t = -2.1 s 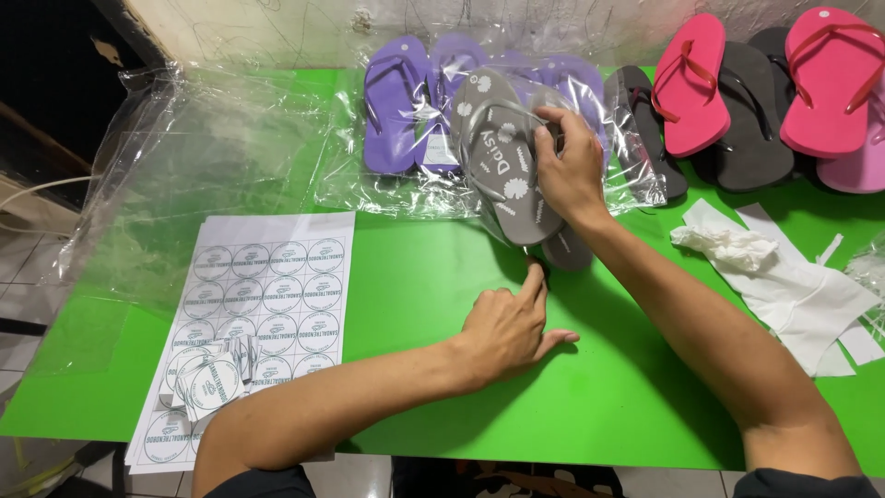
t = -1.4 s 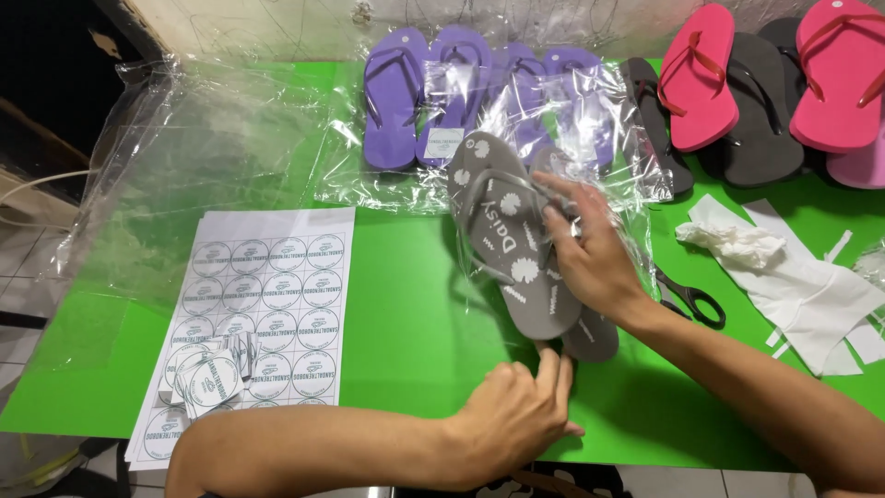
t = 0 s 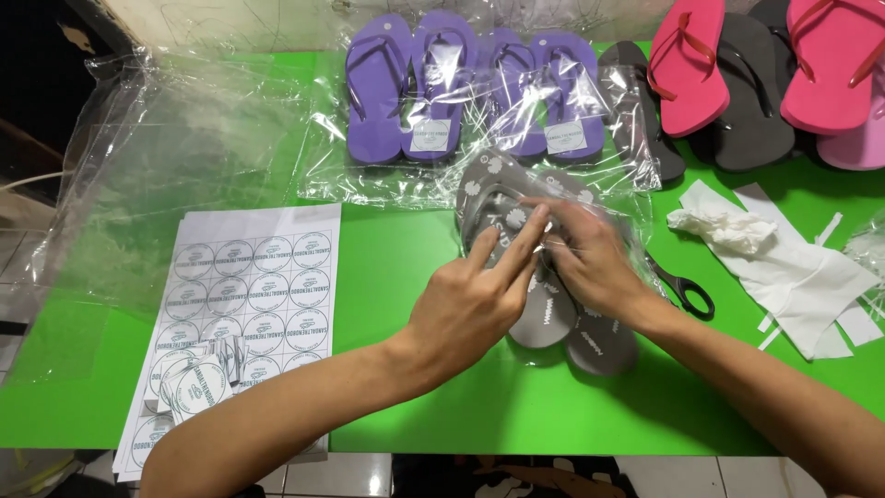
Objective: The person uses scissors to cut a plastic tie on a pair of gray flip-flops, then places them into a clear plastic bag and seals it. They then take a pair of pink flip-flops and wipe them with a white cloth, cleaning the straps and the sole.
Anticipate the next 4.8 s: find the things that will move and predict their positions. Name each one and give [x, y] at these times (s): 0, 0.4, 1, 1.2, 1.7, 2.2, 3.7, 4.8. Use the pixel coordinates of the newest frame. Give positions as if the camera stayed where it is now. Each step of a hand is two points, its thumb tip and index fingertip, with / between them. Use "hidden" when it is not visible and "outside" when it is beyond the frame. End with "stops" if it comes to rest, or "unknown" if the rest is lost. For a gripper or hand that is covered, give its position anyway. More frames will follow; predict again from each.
gray Daisy flip-flop: [514, 242] [509, 182] [489, 182] [488, 184] [492, 190] [492, 190] [477, 152] [475, 173]
gray Daisy flip-flop: [588, 274] [571, 231] [558, 199] [559, 199] [564, 203] [567, 197] [548, 163] [551, 167]
clear plastic bag: [556, 242] [551, 211] [539, 212] [539, 222] [543, 223] [543, 223] [538, 217] [527, 232]
left hand: [499, 261]/[531, 238] [518, 292]/[561, 278] [478, 310]/[539, 274] [486, 319]/[519, 267] [537, 345]/[550, 322] [580, 420]/[570, 324] [569, 441]/[567, 345] [540, 350]/[514, 279]
right hand: [549, 233]/[518, 204] [555, 183]/[548, 148] [532, 212]/[547, 176] [529, 293]/[553, 199] [558, 290]/[573, 200] [556, 270]/[598, 188] [457, 235]/[493, 190] [548, 260]/[540, 238]

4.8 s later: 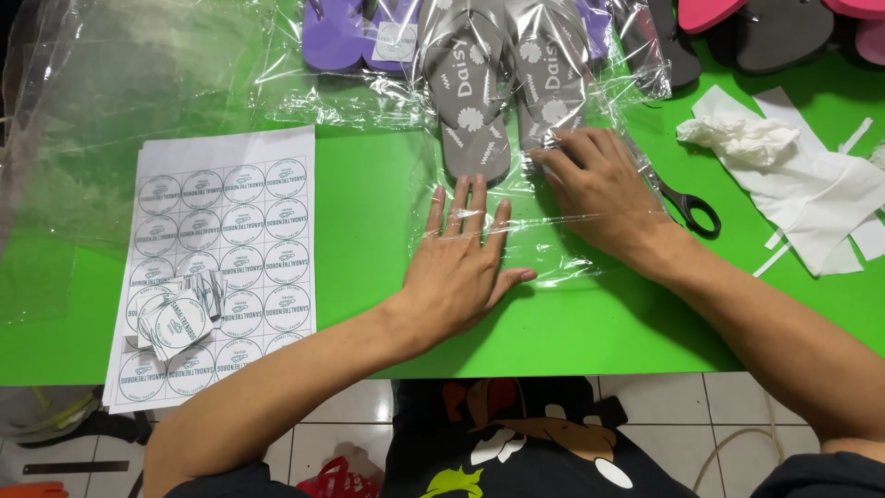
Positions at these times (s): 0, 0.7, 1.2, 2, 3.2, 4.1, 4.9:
gray Daisy flip-flop: [550, 66] [552, 58] [550, 43] [549, 56] [551, 62] [550, 75] [550, 75]
clear plastic bag: [523, 145] [523, 120] [526, 98] [521, 113] [517, 122] [507, 139] [507, 139]
left hand: [535, 273]/[508, 199] [535, 259]/[523, 184] [547, 302]/[554, 240] [556, 323]/[571, 255] [550, 326]/[565, 259] [193, 355]/[151, 301] [184, 349]/[188, 316]
right hand: [546, 177]/[538, 153] [539, 175]/[533, 139] [533, 173]/[529, 136] [488, 177]/[506, 113] [458, 193]/[490, 115] [525, 341]/[505, 255] [527, 338]/[507, 269]

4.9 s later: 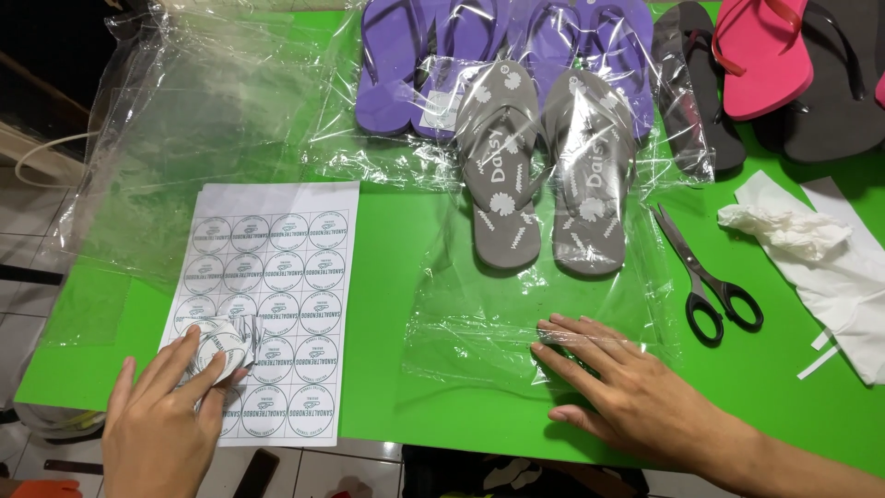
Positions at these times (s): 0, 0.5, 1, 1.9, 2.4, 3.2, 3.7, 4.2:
square paper logo label: [219, 354] [397, 404] [533, 377] [567, 385] [573, 357] [569, 378] [593, 241] [600, 242]
left hand: [215, 392]/[223, 360] [383, 436]/[382, 442] [523, 406]/[500, 403] [536, 384]/[539, 382] [535, 375]/[528, 334] [527, 328]/[535, 323] [547, 300]/[532, 324] [546, 297]/[537, 325]
right hand: [550, 421]/[535, 348] [557, 391]/[546, 353] [555, 400]/[569, 388] [582, 393]/[582, 382] [597, 377]/[590, 359] [606, 408]/[593, 392] [593, 314]/[590, 267] [567, 306]/[588, 250]

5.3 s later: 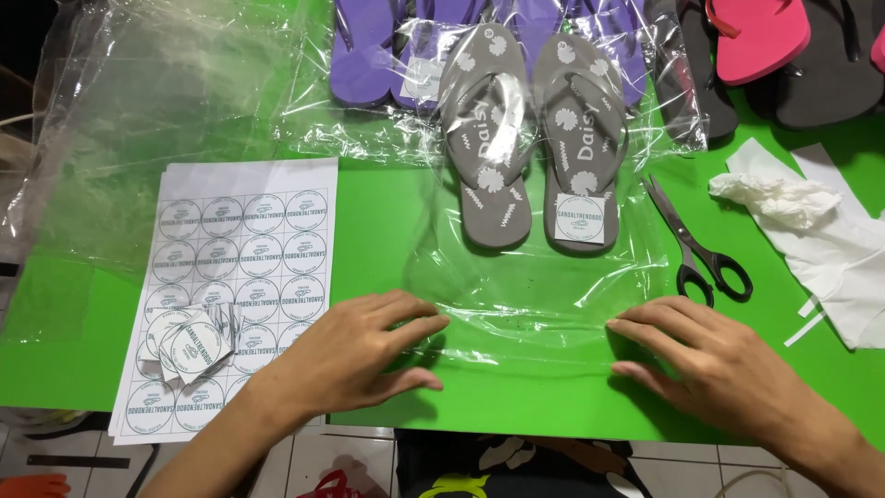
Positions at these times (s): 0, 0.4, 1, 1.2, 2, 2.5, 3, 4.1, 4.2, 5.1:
gray Daisy flip-flop: [487, 138] [484, 138] [484, 162] [482, 165] [491, 169] [493, 189] stops
gray Daisy flip-flop: [581, 142] [577, 141] [576, 158] [575, 161] [584, 164] [588, 195] stops
clear plastic bag: [534, 214] [534, 220] [537, 235] [536, 240] [541, 260] [531, 265] [533, 272] [534, 262] stops
square paper logo label: [579, 219] [578, 219] [585, 235] [584, 235] [594, 241] [587, 272] stops
left hand: [442, 392]/[445, 322] [394, 337]/[423, 324] [394, 336]/[421, 293] [372, 177]/[381, 135] [365, 282]/[417, 244] [392, 380]/[405, 365] [388, 379]/[399, 372] [411, 350]/[387, 352] [412, 358]/[390, 353] [407, 347]/[403, 333]
right hand: [618, 379]/[613, 330] [665, 360]/[645, 339] [684, 365]/[667, 350] [672, 370]/[658, 346] [706, 392]/[697, 353] [673, 415]/[662, 392] [670, 415]/[659, 386] [675, 392]/[673, 360] [674, 391]/[675, 357] [672, 396]/[672, 369]

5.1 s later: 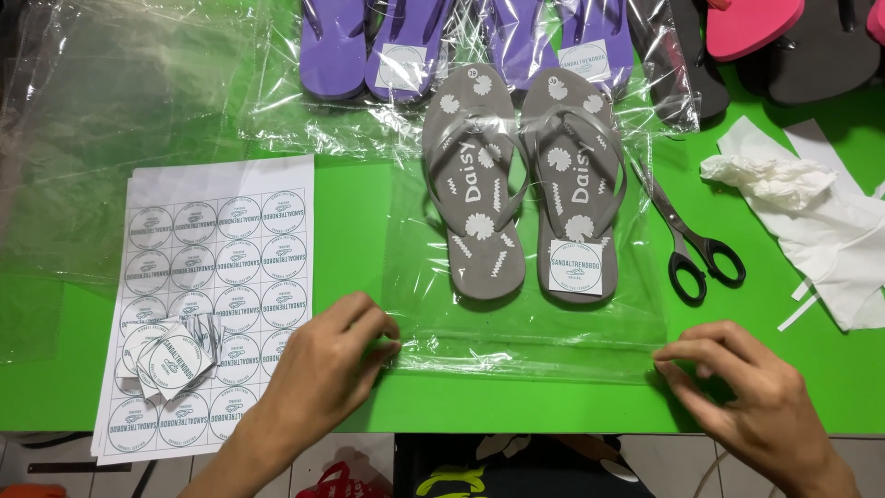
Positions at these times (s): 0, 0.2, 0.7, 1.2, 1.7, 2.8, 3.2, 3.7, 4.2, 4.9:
gray Daisy flip-flop: [474, 183] [474, 183] [474, 183] [474, 183] [474, 183] [475, 190] [499, 134] outside outside outside
gray Daisy flip-flop: [574, 184] [574, 184] [574, 184] [574, 184] [574, 184] [572, 192] [629, 137] outside outside outside
clear plastic bag: [524, 252] [525, 253] [523, 250] [524, 250] [524, 252] [525, 250] [557, 186] [581, 2] [582, 7] [586, 22]
square paper logo label: [575, 267] [575, 267] [575, 267] [575, 267] [575, 267] [574, 273] [621, 246] [628, 36] [622, 17] [629, 16]
pink flip-flop with red straps: [754, 22] [754, 22] [754, 22] [754, 22] [754, 22] [754, 22] [754, 22] [754, 22] [754, 22] outside
left hand: [394, 348]/[389, 335] [392, 348]/[398, 331] [477, 424]/[495, 350] [412, 385]/[423, 324] [409, 211]/[419, 175] [438, 175]/[427, 160] [456, 101]/[446, 88] outside outside [495, 203]/[503, 172]
right hand: [665, 385]/[665, 357] [668, 379]/[657, 348] [559, 389]/[539, 349] [645, 410]/[619, 351] [640, 218]/[631, 183] [611, 188]/[618, 153] [673, 143]/[693, 97] outside outside outside

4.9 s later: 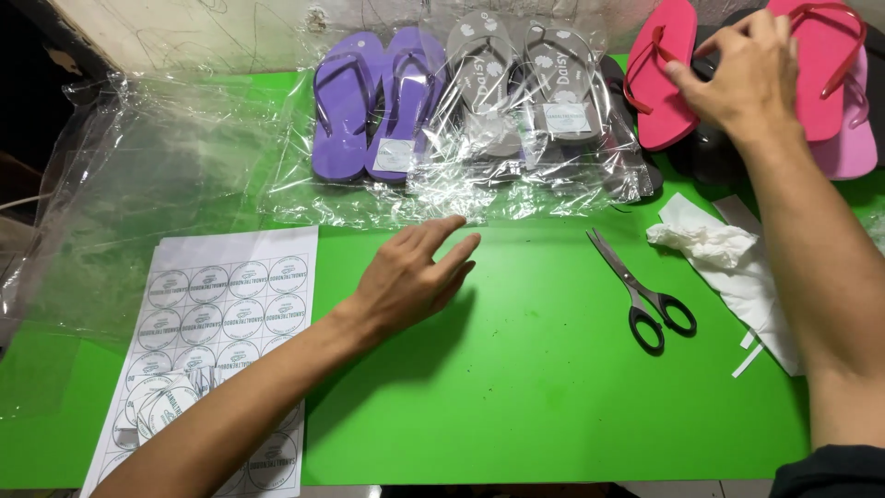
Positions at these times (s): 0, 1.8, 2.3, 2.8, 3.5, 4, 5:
pink flip-flop with red straps: [661, 75] hidden hidden [732, 151] [515, 258] [463, 342] [460, 320]
pink flip-flop with red straps: [819, 62] hidden hidden [786, 177] [590, 274] [556, 329] [553, 326]
left hand: [470, 263]/[475, 237] [552, 362]/[512, 279] [577, 388]/[545, 265] [587, 367]/[552, 284] [494, 281]/[484, 266] [447, 347]/[413, 273] [444, 234]/[463, 230]

